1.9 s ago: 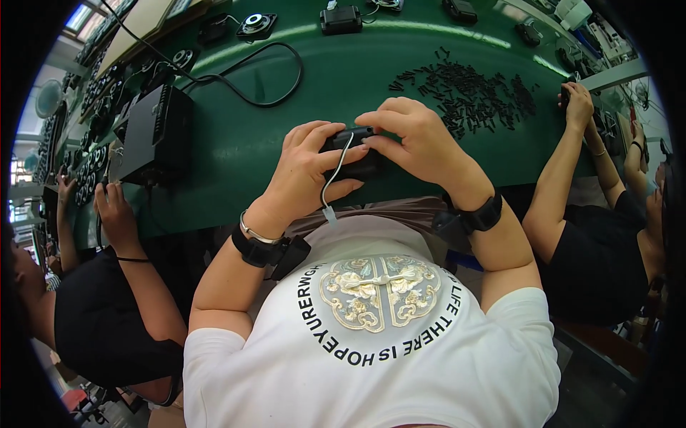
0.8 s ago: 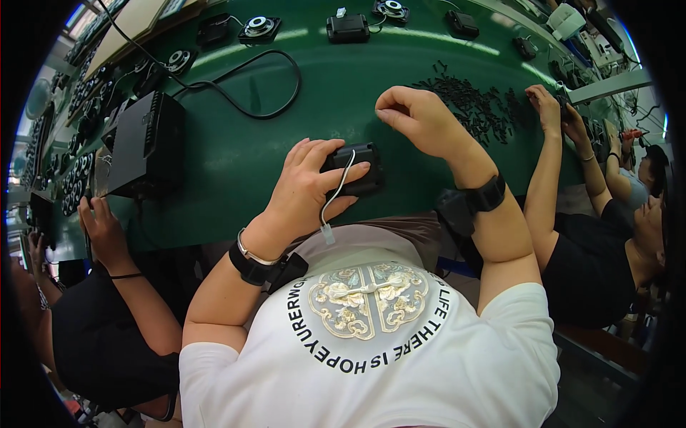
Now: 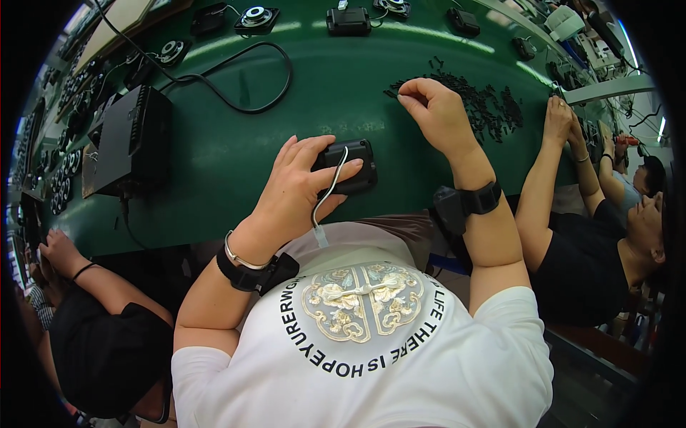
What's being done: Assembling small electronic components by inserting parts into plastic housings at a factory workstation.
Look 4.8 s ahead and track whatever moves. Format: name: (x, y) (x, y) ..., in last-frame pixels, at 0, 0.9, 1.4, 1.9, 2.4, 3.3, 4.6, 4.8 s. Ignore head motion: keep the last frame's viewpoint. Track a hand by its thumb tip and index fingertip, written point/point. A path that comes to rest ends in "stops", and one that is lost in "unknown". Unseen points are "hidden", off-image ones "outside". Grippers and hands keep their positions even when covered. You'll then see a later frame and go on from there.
black speaker housing with white wire: (346, 167) (347, 172) (345, 168) (344, 167) (345, 167) (343, 169) (342, 170) (349, 110)
small black screw: hidden hidden hidden (380, 149) (373, 177) hidden hidden hidden
left hand: (334, 198)/(358, 166) (340, 196)/(364, 168) (339, 197)/(362, 166) (337, 197)/(361, 165) (336, 195)/(360, 164) (339, 195)/(361, 163) (327, 191)/(352, 159) (317, 135)/(334, 93)
right hand: (396, 102)/(397, 97) (337, 144)/(344, 141) (392, 87)/(395, 83) (386, 148)/(382, 144) (379, 180)/(378, 173) (380, 139)/(376, 134) (437, 161)/(444, 163) (433, 166)/(440, 168)

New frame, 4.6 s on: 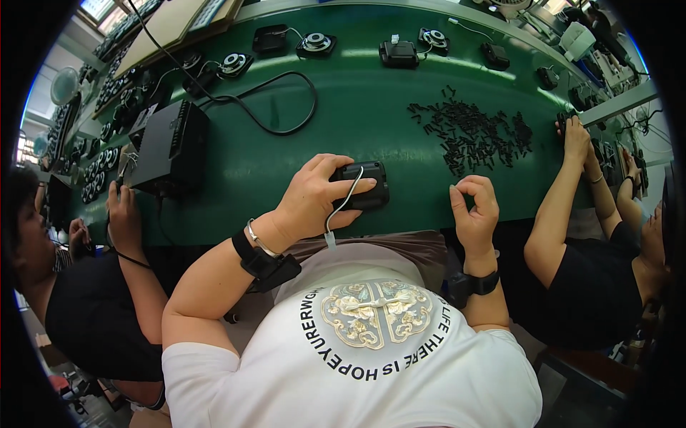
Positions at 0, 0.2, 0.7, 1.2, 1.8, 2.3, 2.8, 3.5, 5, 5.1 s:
black speaker housing with white wire: (360, 185) (371, 127) (374, 8) (379, 16) (387, 19) stops
black plastic housing cover with wire: (269, 40) (269, 40) (269, 40) (269, 40) (269, 40) (276, 39) (283, 38) (293, 34) (277, 141) (293, 154)
left hand: (349, 211)/(372, 181) (342, 158)/(357, 120) (366, 33)/(363, 13) (368, 39)/(369, 24) (363, 32)/(356, 30) (338, 24)/(347, 24) (288, 40)/(297, 24) (293, 54)/(286, 30) (290, 96)/(302, 73) (304, 106)/(320, 82)
right hand: (452, 186)/(458, 187) (448, 190)/(454, 192) (440, 197)/(448, 200) (444, 198)/(450, 199) (441, 196)/(449, 199) (438, 194)/(447, 197) (441, 195)/(449, 199) (378, 67)/(371, 46) (351, 166)/(366, 118) (349, 155)/(347, 111)

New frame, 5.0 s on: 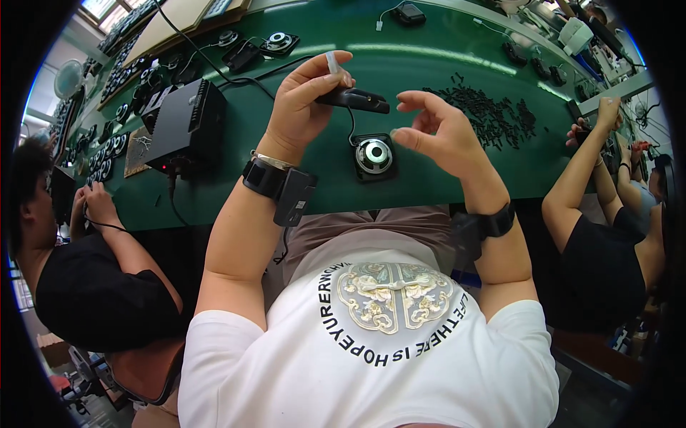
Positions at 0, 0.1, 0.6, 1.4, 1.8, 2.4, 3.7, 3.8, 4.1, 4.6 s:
black plastic housing cover with wire: (355, 101) (370, 112) (373, 119) (383, 145) (378, 147) (377, 149) (372, 160) stops
left hand: (331, 73)/(343, 53) (349, 82)/(363, 62) (365, 98)/(372, 72) (375, 136)/(373, 123) (365, 174)/(376, 108) (362, 172)/(374, 106) (365, 189)/(381, 156) stops
right hand: (389, 140)/(395, 99) (391, 128)/(379, 92) (382, 158)/(369, 98) (384, 167)/(383, 122) (387, 170)/(380, 128) (381, 176)/(374, 129) (415, 106)/(417, 105) (405, 114)/(407, 114) (378, 137)/(382, 136) (385, 128)/(383, 121)

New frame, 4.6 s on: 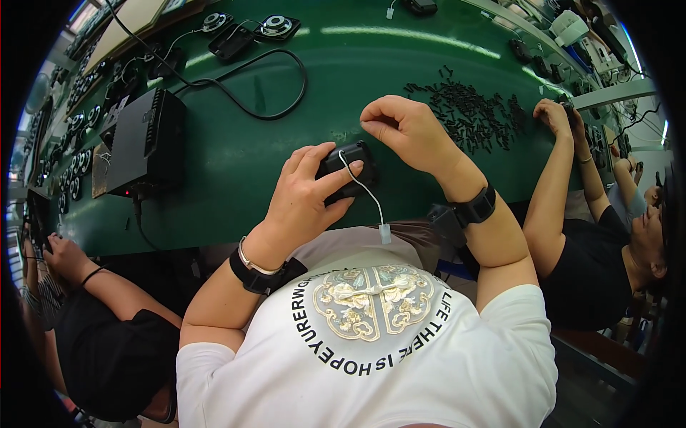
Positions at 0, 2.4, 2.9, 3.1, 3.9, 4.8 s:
right hand: (364, 133)/(362, 124) (389, 156)/(390, 149) (405, 88)/(407, 83) (385, 154)/(382, 150) (353, 193)/(351, 190) (415, 82)/(417, 75)

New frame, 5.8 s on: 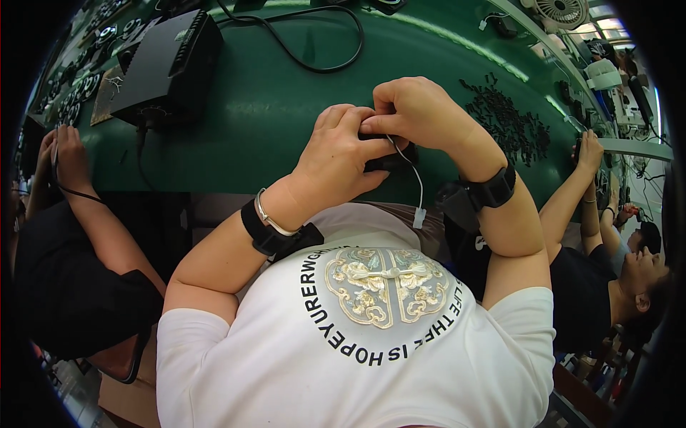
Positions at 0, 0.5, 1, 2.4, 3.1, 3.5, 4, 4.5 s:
black plastic housing cover with wire: (386, 148) (407, 142) outside outside stops
round speaker on black base plate: outside outside outside outside outside (394, 115) (393, 123) (393, 127)
black plastic housing cover with wire: outside outside outside hidden hidden (302, 52) (305, 51) (301, 88)
left hand: (375, 172)/(397, 149) (369, 167)/(398, 139) (426, 9)/outside outside outside (373, 140)/(410, 74) (313, 67)/(350, 16) (306, 65)/(311, 64)
right hand: (369, 123)/(391, 120) (471, 156)/(477, 163) (476, 182)/(483, 194) (477, 183)/(483, 194) (479, 179)/(484, 192) (479, 173)/(483, 187) (435, 180)/(452, 148) (384, 158)/(406, 104)

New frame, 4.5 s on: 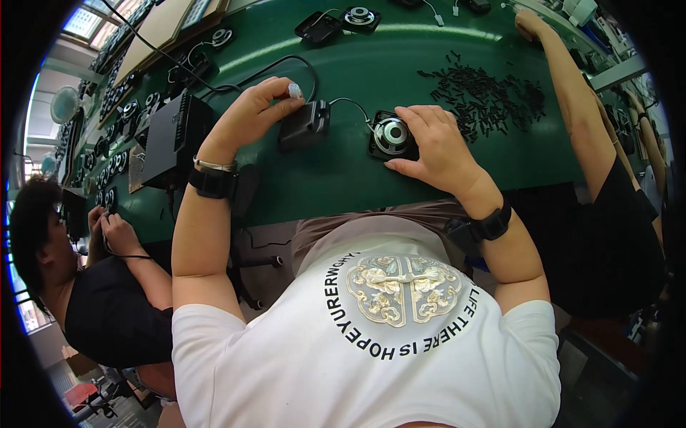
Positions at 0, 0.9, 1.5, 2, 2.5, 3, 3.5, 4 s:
round speaker on black base plate: (392, 135) (376, 144) (376, 144) hidden hidden hidden hidden hidden
black plastic housing cover with wire: (304, 125) (326, 112) (365, 104) (374, 144) (381, 148) (385, 149) (383, 146) (374, 152)
left hand: (302, 105)/(306, 102) (301, 83)/(313, 85) (340, 58)/(358, 59) (321, 82)/(335, 81) (364, 142)/(371, 111) (365, 165)/(386, 99) (366, 165)/(381, 103) (386, 176)/(387, 141)
right hand: (395, 164)/(397, 111) (359, 145)/(350, 102) (373, 134)/(360, 69) (375, 164)/(383, 111) (383, 169)/(384, 116) (389, 172)/(390, 121) (388, 171)/(391, 119) (372, 175)/(389, 125)

